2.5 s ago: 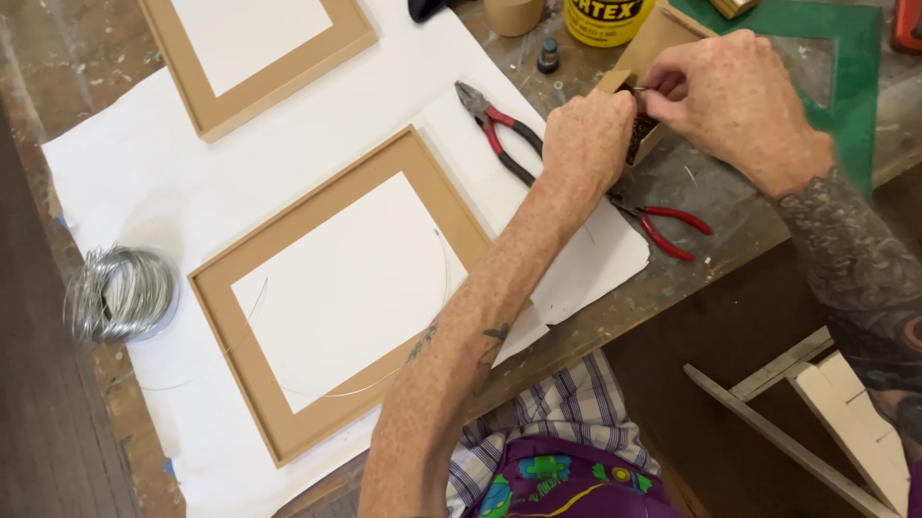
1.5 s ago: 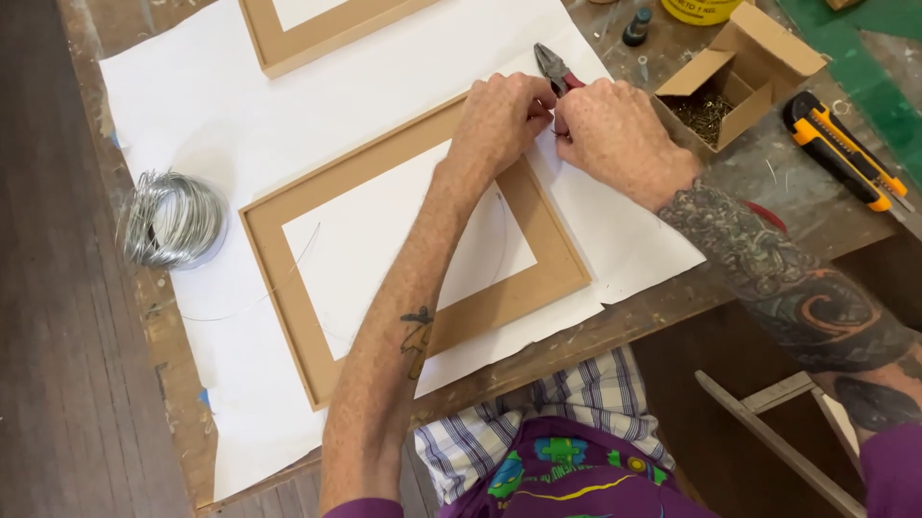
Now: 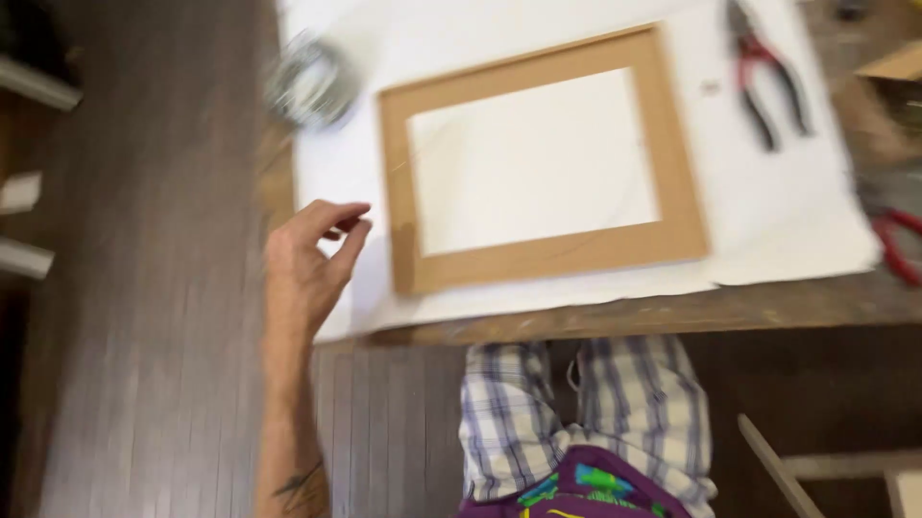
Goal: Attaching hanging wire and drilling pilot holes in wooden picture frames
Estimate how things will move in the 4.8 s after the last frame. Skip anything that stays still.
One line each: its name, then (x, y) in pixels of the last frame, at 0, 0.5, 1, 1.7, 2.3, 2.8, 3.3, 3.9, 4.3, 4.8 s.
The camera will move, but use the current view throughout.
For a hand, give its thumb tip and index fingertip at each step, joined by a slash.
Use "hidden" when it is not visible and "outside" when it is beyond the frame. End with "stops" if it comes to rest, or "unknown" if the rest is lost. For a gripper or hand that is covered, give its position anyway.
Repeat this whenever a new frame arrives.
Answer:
wooden picture frame: (536, 161) (536, 161) (536, 161) (536, 161) (536, 161) (536, 161) (536, 161) (484, 153) (419, 72) outside
orange and black cordless drill: hidden hidden hidden (560, 409) (819, 56) (775, 77) (781, 66) stops
cut piece of thin wire: (515, 240) (515, 240) (515, 240) (515, 240) (515, 240) (515, 240) (515, 240) (515, 240) (440, 139) (401, 32)
left hand: (366, 225)/(368, 204) (358, 261)/(357, 242) (373, 294)/(359, 256) (348, 276)/(339, 259) (393, 249)/(403, 214) (295, 119)/(298, 120) (330, 141)/(315, 122) (395, 267)/(349, 249) (213, 127)/(195, 151) outside

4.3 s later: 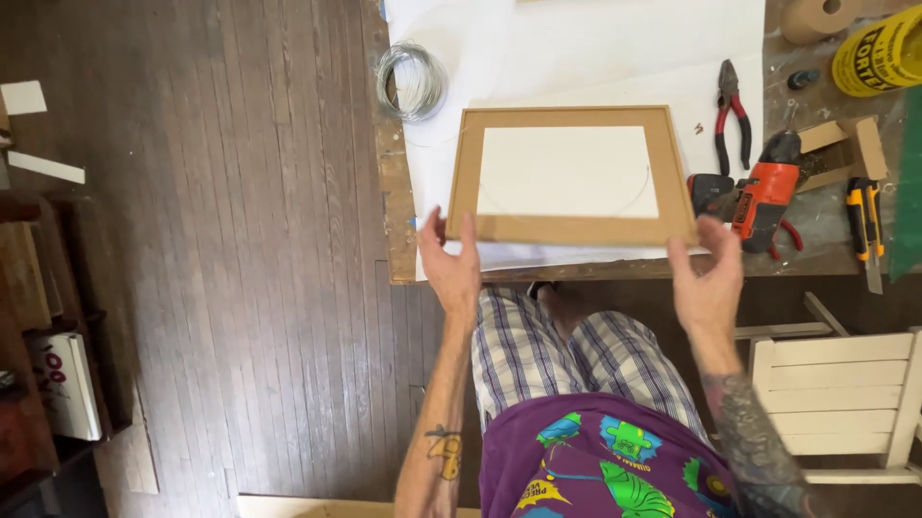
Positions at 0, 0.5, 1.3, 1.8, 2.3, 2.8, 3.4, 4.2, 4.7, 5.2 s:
wooden picture frame: (566, 171) (576, 61) (575, 188) (579, 176) stops
orange and black cordless drill: (761, 199) (761, 199) (761, 199) (761, 199) (747, 225) (508, 294) (492, 283) (486, 282) (479, 278) (478, 277)
cut piece of thin wire: (576, 219) (562, 152) (536, 34) hidden hidden hidden hidden hidden hidden hidden
left hand: (473, 218)/(441, 210) (429, 12)/outside (496, 259)/(464, 241) (483, 241)/(478, 230) (480, 239)/(479, 235) (490, 251)/(476, 240) stops
right hand: (667, 239)/(704, 218) (779, 51)/outside (654, 249)/(689, 225) (701, 246)/(745, 236) (712, 210)/(730, 188) (497, 319)/(511, 306) (480, 309)/(494, 299) (477, 312)/(490, 293) stops

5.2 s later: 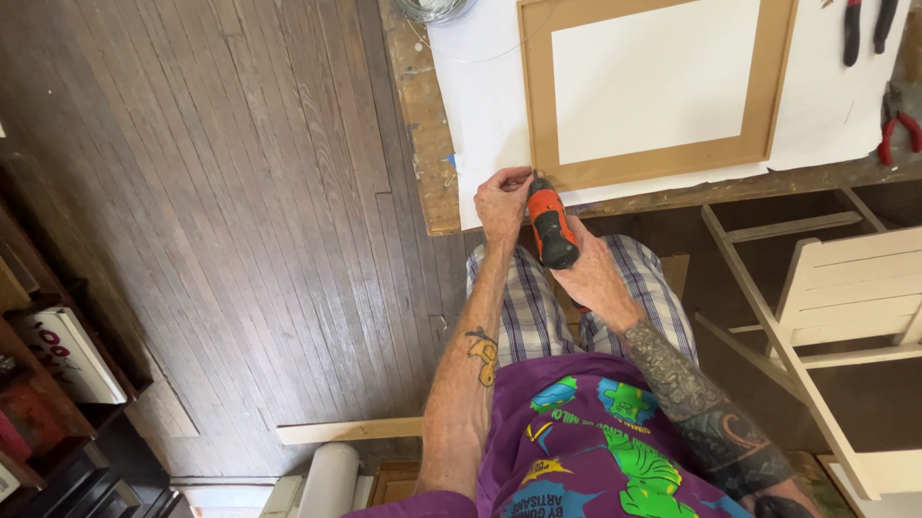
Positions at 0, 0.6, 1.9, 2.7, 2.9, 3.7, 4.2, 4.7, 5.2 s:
orange and black cordless drill: (550, 224) (561, 215) (559, 212) (543, 180) (544, 179) (571, 194) (775, 214) (797, 197) (807, 193)
small brass screw: (534, 171) (536, 170) (540, 175) (529, 153) (529, 155) hidden hidden (758, 143) (768, 136)
left hand: (537, 175)/(529, 167) (536, 179)/(528, 168) (540, 179)/(531, 170) (572, 166)/(575, 206) (573, 168)/(578, 209) (613, 205)/(630, 209) (747, 168)/(734, 176) (760, 149)/(733, 174) (769, 143)/(740, 169)
right hand: (543, 261)/(549, 236) (547, 243)/(562, 221) (550, 236)/(563, 224) (573, 241)/(580, 232) (566, 247)/(576, 238) (594, 261)/(609, 234) (751, 241)/(769, 208) (773, 226)/(794, 193) (782, 226)/(797, 190)

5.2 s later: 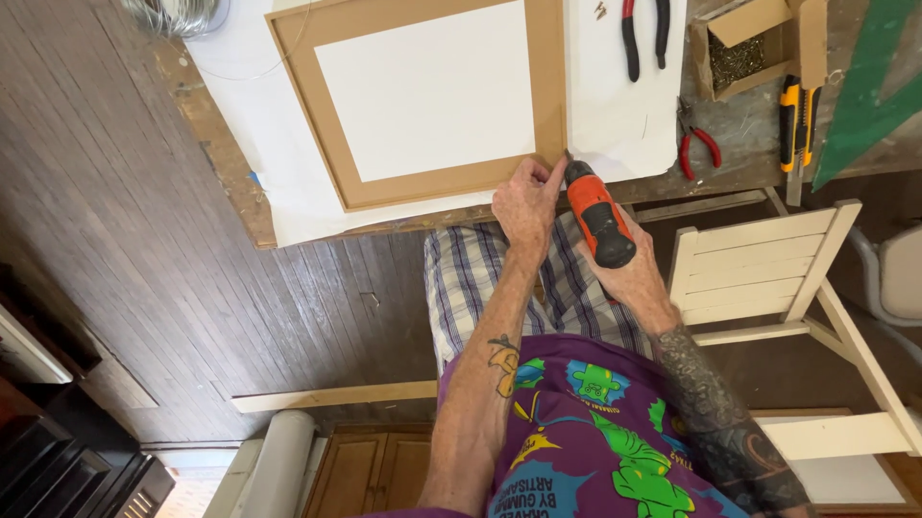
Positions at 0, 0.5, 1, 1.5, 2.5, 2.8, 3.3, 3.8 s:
orange and black cordless drill: (599, 214) (598, 207) (591, 184) (593, 185) (625, 200) (698, 174) (660, 162) (658, 144)
left hand: (567, 162)/(547, 186) (568, 161)/(548, 185) (673, 210)/(649, 224) (657, 174)/(629, 221) (725, 246)/(711, 238) (534, 166)/(526, 145) outside outside
right hand: (578, 247)/(599, 209) (583, 240)/(596, 212) (585, 234)/(597, 211) (604, 240)/(621, 221) (618, 234)/(638, 208) (628, 203)/(659, 145) (644, 151)/(645, 119) (719, 54)/(717, 21)

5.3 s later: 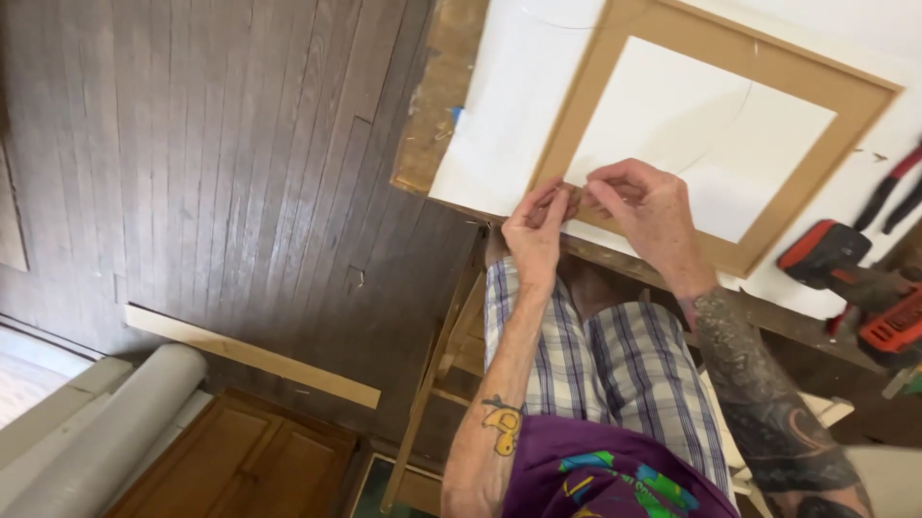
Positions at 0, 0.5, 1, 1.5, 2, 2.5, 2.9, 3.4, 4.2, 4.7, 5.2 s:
orange and black cordless drill: (879, 302) (879, 302) (879, 302) (879, 302) (879, 302) (879, 302) (879, 302) (879, 302) (879, 302) (884, 322) (603, 277)
cut piece of thin wire: (702, 155) (700, 143) (709, 146) (713, 152) (713, 145) (717, 148) (716, 155) (700, 154) (687, 164) (683, 157) (627, 70)
left hand: (570, 196)/(559, 179) (562, 187)/(555, 177) (565, 190)/(558, 177) (569, 197)/(562, 179) (568, 200)/(563, 185) (577, 195)/(575, 182) (575, 197)/(571, 177) (531, 173)/(542, 165) (532, 177)/(535, 171) (530, 177)/(535, 169) (537, 186)/(540, 179)
right hand: (589, 191)/(589, 180) (567, 180)/(564, 169) (556, 181)/(561, 171) (557, 191)/(562, 177) (576, 207)/(568, 194) (577, 200)/(570, 185) (578, 199)/(570, 182) (548, 184)/(543, 159) (807, 280)/(865, 287) (879, 279)/(860, 281) (565, 294)/(578, 291)

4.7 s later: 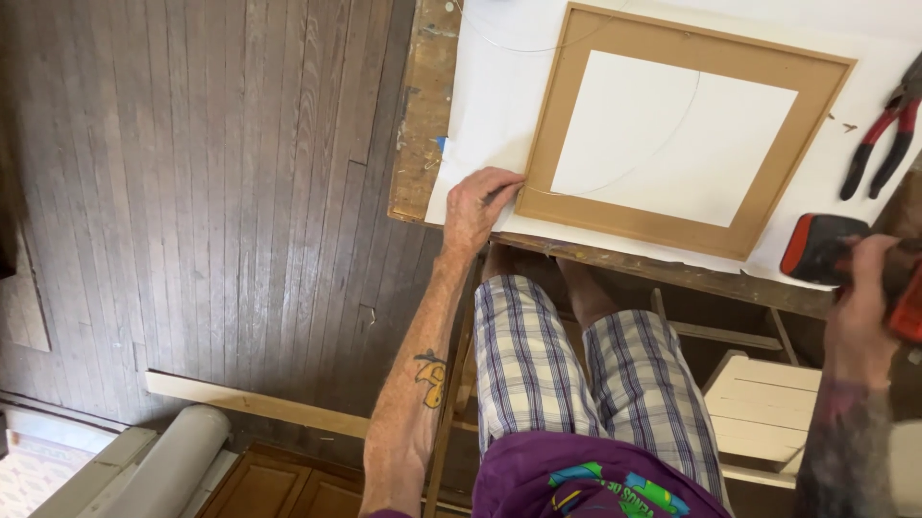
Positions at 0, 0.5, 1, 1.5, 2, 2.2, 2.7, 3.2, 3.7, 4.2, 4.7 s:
orange and black cordless drill: (886, 276) (602, 271) (575, 247) (571, 248) (573, 244) (567, 240) (573, 235) (565, 221) (560, 219) (568, 222) (550, 233)
cut piece of thin wire: (660, 147) (593, 75) (623, 65) (627, 55) (608, 61) (618, 51) (610, 61) hidden hidden hidden hidden
left hand: (518, 186)/(522, 178) (527, 194)/(529, 187) (525, 189)/(526, 184) (525, 191)/(526, 185) (526, 190)/(526, 185) (528, 194)/(528, 186) (531, 193)/(525, 174) (532, 188)/(524, 165) stops
right hand: (871, 235)/(854, 240) (569, 293)/(581, 289) (548, 264)/(569, 279) (548, 265)/(563, 277) (545, 268)/(565, 264) (544, 270)/(567, 266) (550, 269)/(574, 253) (541, 250)/(565, 235) (541, 244)/(567, 252) (560, 254)/(581, 254) (553, 279)/(561, 238)

